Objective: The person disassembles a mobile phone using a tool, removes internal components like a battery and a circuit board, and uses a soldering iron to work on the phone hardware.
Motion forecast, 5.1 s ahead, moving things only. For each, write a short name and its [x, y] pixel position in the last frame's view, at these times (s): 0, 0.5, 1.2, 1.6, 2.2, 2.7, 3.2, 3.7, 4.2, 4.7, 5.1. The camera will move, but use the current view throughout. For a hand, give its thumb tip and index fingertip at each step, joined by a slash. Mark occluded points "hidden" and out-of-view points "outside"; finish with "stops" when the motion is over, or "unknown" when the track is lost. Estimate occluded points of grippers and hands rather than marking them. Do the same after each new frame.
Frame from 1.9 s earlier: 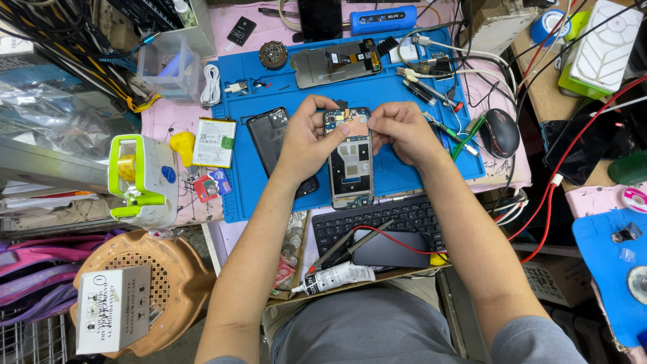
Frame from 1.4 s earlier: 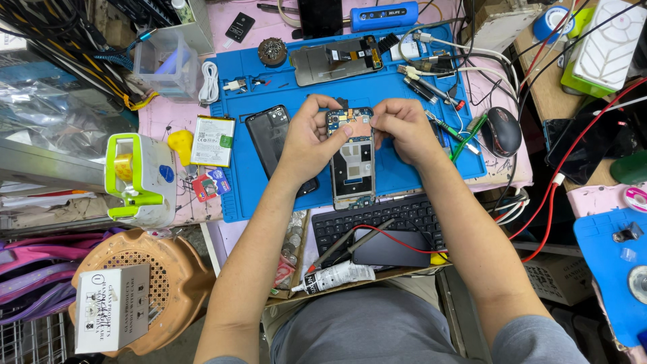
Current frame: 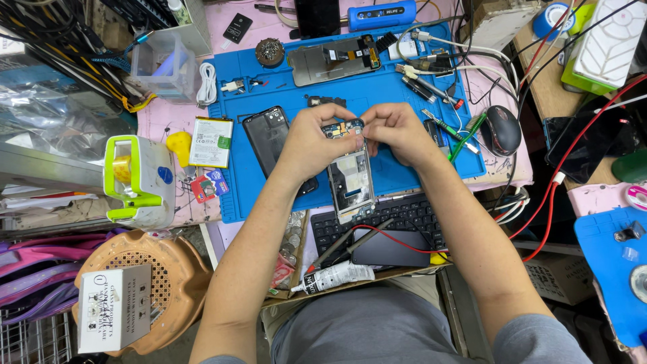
opened phone chassis with circuit board: [349, 170] [348, 175] [351, 178] [353, 177] [347, 171] [377, 171] [374, 172] [353, 157] [359, 157] [355, 158] [349, 158]
green and black handled metal pry tool: [451, 131] [451, 131] [451, 131] [451, 131] [451, 131] [451, 131] [451, 131] [451, 131] [451, 131] [451, 131] [438, 127]
left hand: [362, 141]/[355, 123] [362, 145]/[358, 130] [368, 150]/[365, 135] [367, 152]/[361, 135] [354, 139]/[350, 126] [372, 150]/[359, 139] [357, 144]/[348, 136] [335, 125]/[330, 113] [342, 124]/[335, 110] [343, 125]/[340, 113] [341, 129]/[339, 114]
right hand: [367, 131]/[362, 129] [368, 136]/[361, 134] [377, 145]/[371, 140] [372, 142]/[368, 138] [365, 141]/[364, 139] [369, 139]/[368, 141] [362, 138]/[357, 139] [365, 132]/[357, 134] [362, 130]/[357, 132] [372, 120]/[368, 112] [435, 125]/[435, 120]

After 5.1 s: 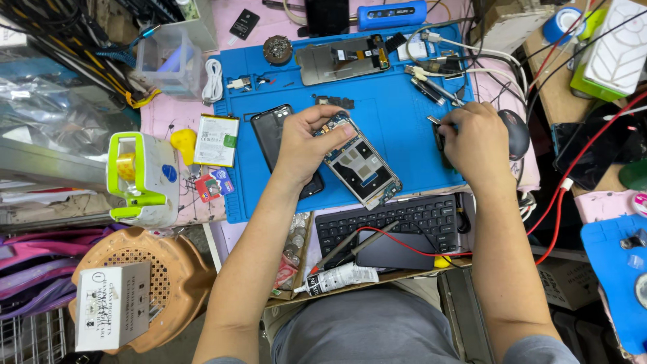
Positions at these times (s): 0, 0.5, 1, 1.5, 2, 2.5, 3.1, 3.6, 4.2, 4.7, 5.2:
opened phone chassis with circuit board: [357, 160] [353, 166] [354, 168] [356, 169] [355, 170] [355, 170] [358, 169] [362, 170] stops
green and black handled metal pry tool: [448, 129] [409, 128] [414, 134] [398, 144] [396, 150] [400, 157] [395, 147] stops
left hand: [350, 130]/[348, 115] [346, 130]/[346, 121] [351, 133]/[351, 123] [353, 137]/[354, 127] [354, 139]/[354, 127] [353, 138]/[352, 126] [355, 138]/[354, 123] [359, 139]/[358, 122] [354, 131]/[351, 127] stops
right hand: [444, 128]/[444, 122] [409, 109]/[412, 98] [400, 138]/[395, 126] [372, 146]/[376, 139] [371, 146]/[373, 138] [372, 150]/[372, 139] [369, 146]/[371, 134] stops

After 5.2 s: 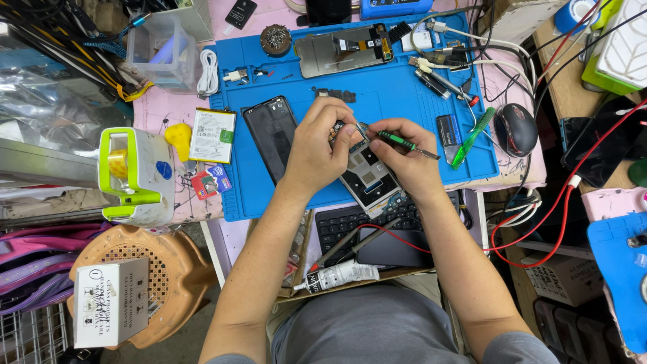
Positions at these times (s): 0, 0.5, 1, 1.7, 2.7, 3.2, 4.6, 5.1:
opened phone chassis with circuit board: [365, 170] [370, 177] [373, 176] [376, 176] [380, 205] [377, 218] [384, 232] [379, 236]
green and black handled metal pry tool: [398, 141] [399, 139] [404, 132] [416, 137] [437, 175] [442, 192] [451, 208] [446, 205]
left hand: [352, 126]/[349, 122] [364, 137]/[361, 132] [357, 137]/[364, 118] [375, 143]/[376, 119] [398, 191]/[385, 163] [394, 206]/[387, 182] [397, 223]/[388, 200] [393, 227]/[385, 206]
right hand: [373, 144]/[373, 128] [370, 141]/[373, 128] [376, 142]/[382, 125] [385, 141]/[393, 133] [396, 179]/[415, 172] [401, 202]/[417, 192] [398, 212]/[422, 206] [401, 229]/[419, 209]

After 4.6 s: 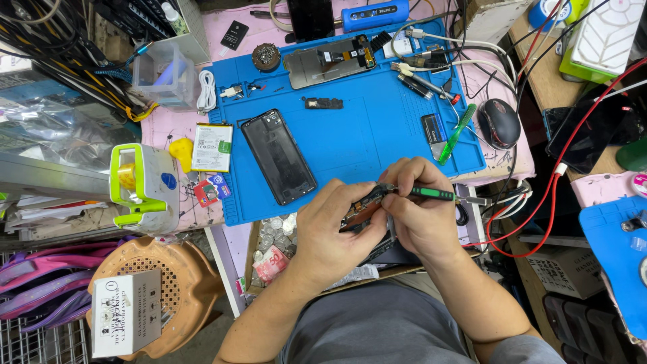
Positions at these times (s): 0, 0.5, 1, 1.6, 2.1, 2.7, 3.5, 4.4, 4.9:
opened phone chassis with circuit board: [370, 218] [365, 222] [367, 223] [367, 225] [366, 226] [367, 232] [354, 201] [347, 169] [344, 165]
green and black handled metal pry tool: [433, 193] [428, 190] [433, 195] [435, 196] [434, 196] [433, 195] [420, 152] [401, 139] [404, 131]
left hand: [383, 210]/[371, 187] [379, 214]/[368, 192] [379, 217]/[367, 193] [380, 219]/[366, 194] [379, 219]/[364, 192] [378, 218]/[364, 195] [362, 169]/[347, 152] [353, 140]/[338, 122] [333, 149]/[334, 137]
right hand: [385, 201]/[406, 193] [388, 217]/[404, 196] [386, 211]/[409, 199] [383, 214]/[412, 202] [381, 213]/[414, 203] [383, 214]/[408, 202] [397, 150]/[390, 137] [388, 140]/[393, 129] [393, 135]/[394, 123]

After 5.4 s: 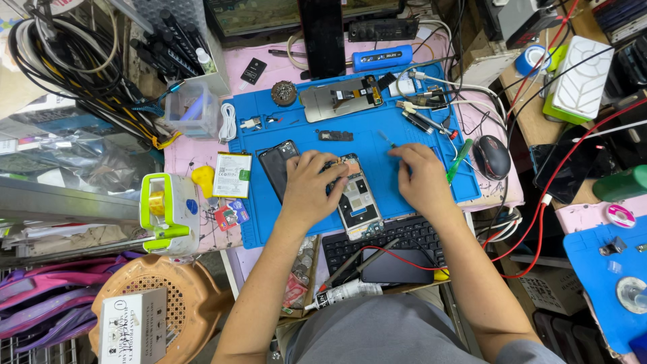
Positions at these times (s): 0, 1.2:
right hand: [403, 163]/[391, 153] [375, 178]/[367, 168]

